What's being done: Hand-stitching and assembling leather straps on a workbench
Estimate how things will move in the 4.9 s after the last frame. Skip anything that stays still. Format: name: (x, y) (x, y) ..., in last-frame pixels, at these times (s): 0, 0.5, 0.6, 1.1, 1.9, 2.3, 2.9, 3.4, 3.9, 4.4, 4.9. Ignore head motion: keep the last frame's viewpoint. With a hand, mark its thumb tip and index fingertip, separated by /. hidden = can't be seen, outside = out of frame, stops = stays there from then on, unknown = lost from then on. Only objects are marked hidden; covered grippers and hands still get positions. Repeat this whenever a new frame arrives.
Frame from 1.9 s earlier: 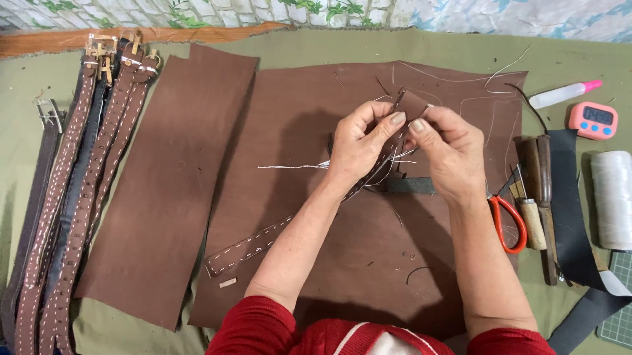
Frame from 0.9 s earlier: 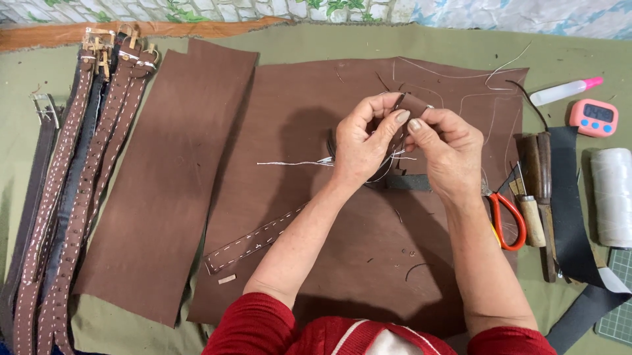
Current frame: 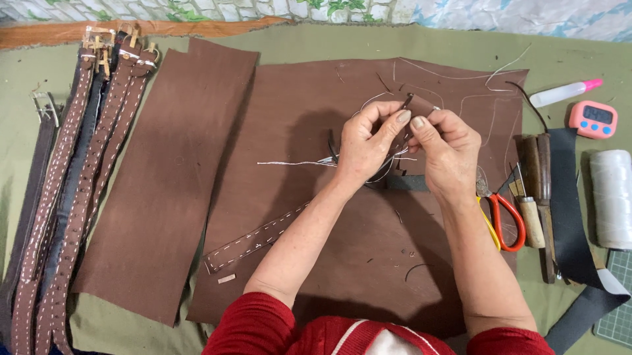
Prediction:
brown leather strap with white stitching: (296, 212) (300, 214) (351, 188) (337, 195) (340, 195) (334, 198) (333, 197) (333, 199) stops
stitched brown belt with rounded brass buckle: (110, 158) (110, 158) (110, 158) (110, 158) (107, 172) (112, 142) (64, 201) (76, 200) (94, 195) (97, 192) (101, 183)
left hand: (409, 113)/(406, 105) (393, 120)/(390, 112) (376, 110)/(377, 104) (139, 72)/(134, 73) (146, 85)/(129, 81) (133, 87)/(128, 87) (155, 120)/(150, 120) (158, 110)/(153, 110) (158, 96)/(152, 95) (151, 91)/(148, 89) (146, 89)/(144, 85)
right hand: (417, 117)/(417, 124) (408, 121)/(407, 126) (413, 118)/(414, 123) (409, 122)/(412, 132) (409, 123)/(413, 131) (410, 122)/(413, 130) (410, 121)/(414, 131) (408, 123)/(413, 132) stops

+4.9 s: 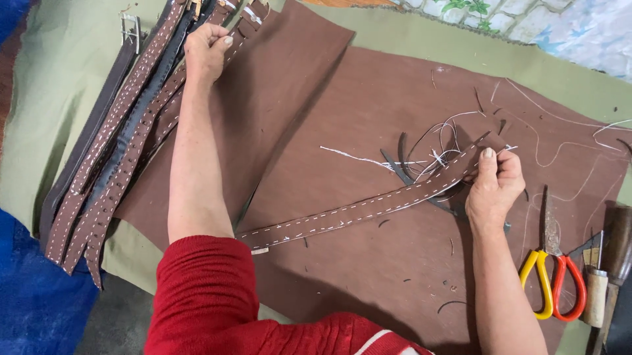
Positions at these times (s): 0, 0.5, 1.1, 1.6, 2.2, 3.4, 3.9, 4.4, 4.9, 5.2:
brown leather strap with white stitching: (377, 205) (377, 205) (377, 204) (356, 210) (367, 209) (359, 211) (359, 211) (363, 211) (369, 203) (357, 206)
left hand: (229, 39)/(229, 34) (225, 39)/(227, 34) (264, 23)/(260, 14) (525, 133)/(518, 122) (499, 159)/(501, 150) (495, 154)/(495, 149) (492, 151)/(490, 148) (508, 159)/(497, 133) (487, 146)/(489, 135) (493, 152)/(501, 144)
right hand: (489, 151)/(490, 165) (488, 152)/(489, 166) (486, 151)/(489, 163) (509, 158)/(506, 168) (508, 164)/(503, 170) (517, 163)/(517, 157) (547, 170)/(515, 165) (501, 164)/(499, 163) (537, 238)/(551, 225) (537, 289)/(554, 265)

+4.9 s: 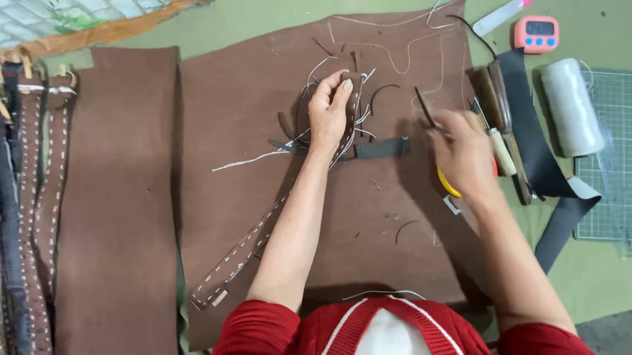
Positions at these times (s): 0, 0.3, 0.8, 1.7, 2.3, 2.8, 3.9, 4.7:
brown leather strap with white stitching: (288, 189) (280, 199) stops
scissors with yellow and orange handles: (446, 163) (443, 144) (441, 147) (392, 151) (385, 146) (389, 144) (398, 146) (391, 146)
left hand: (348, 82)/(345, 71) (353, 85)/(356, 74) (349, 87)/(350, 76) (354, 86)/(352, 72) (359, 90)/(359, 76) (363, 92)/(365, 78) stops
right hand: (428, 133)/(431, 117) (454, 172)/(455, 145) (450, 165)/(459, 146) (405, 150)/(378, 148) (398, 142)/(373, 145) (399, 140)/(374, 144) (409, 143)/(383, 144) (397, 144)/(376, 147)

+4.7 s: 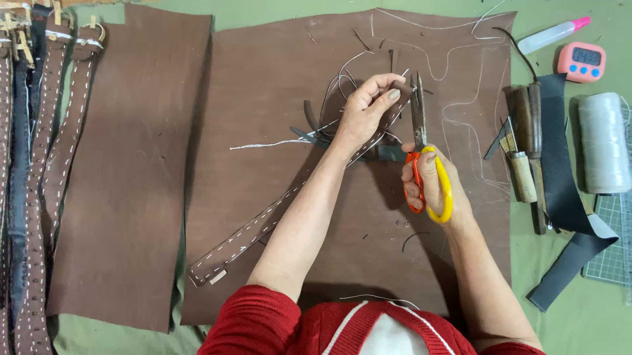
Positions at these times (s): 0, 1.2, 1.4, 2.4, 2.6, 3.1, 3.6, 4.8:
brown leather strap with white stitching: (300, 189) (299, 188) (301, 189) (303, 182) (307, 180) stops
scissors with yellow and orange handles: (422, 150) (462, 146) (514, 150) (502, 157) stops
left hand: (402, 92)/(407, 77) (398, 91)/(403, 77) (398, 90)/(404, 75) (399, 81)/(400, 67) (399, 82)/(399, 69) (392, 79)/(392, 68) stops
right hand: (429, 149)/(404, 149) (439, 166)/(456, 137) (505, 171)/(523, 140) (399, 89)/(397, 85) (400, 85)/(395, 86) (401, 84)/(396, 89) (405, 81)/(401, 87) (407, 80)/(402, 87)

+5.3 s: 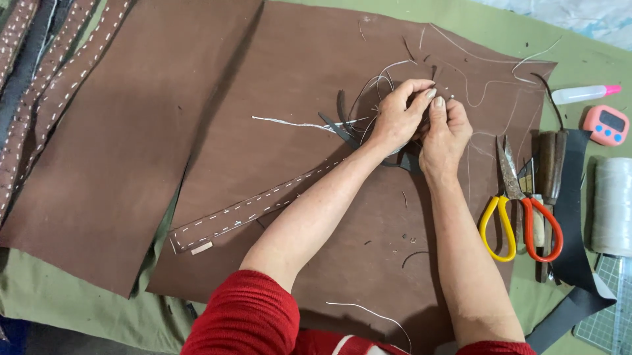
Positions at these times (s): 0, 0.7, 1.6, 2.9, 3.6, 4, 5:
brown leather strap with white stitching: (318, 174) (317, 172) (320, 171) (413, 132) (368, 162) (362, 165) (404, 208)
left hand: (432, 91)/(433, 82) (437, 92)/(437, 81) (431, 95)/(433, 85) (433, 150)/(430, 117) (302, 211)/(297, 192) (200, 273)/(201, 271) (411, 169)/(422, 150)
right hand: (443, 101)/(436, 107) (444, 100)/(434, 103) (445, 97)/(439, 95) (505, 91)/(500, 99) (483, 99)/(477, 106) (484, 97)/(477, 104) (480, 104)/(467, 90)

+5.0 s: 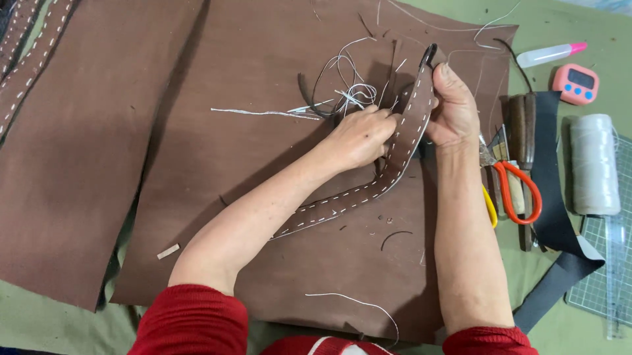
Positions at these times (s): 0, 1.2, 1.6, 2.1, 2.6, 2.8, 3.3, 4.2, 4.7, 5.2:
left hand: (381, 149)/(389, 127) (372, 78)/(369, 60) (378, 78)/(366, 77) (378, 71)/(369, 68) (350, 55)/(382, 73) (379, 74)/(375, 74) (382, 78)/(367, 70) (379, 75)/(366, 66) (380, 77)/(369, 68) (373, 73)/(362, 66)
right hand: (437, 69)/(425, 58) (402, 81)/(404, 84) (400, 75)/(400, 80) (401, 68)/(402, 72) (402, 69)/(400, 73) (397, 73)/(397, 75) (391, 70)/(390, 74) (395, 70)/(388, 65) (398, 69)/(394, 66) (399, 70)/(399, 70)

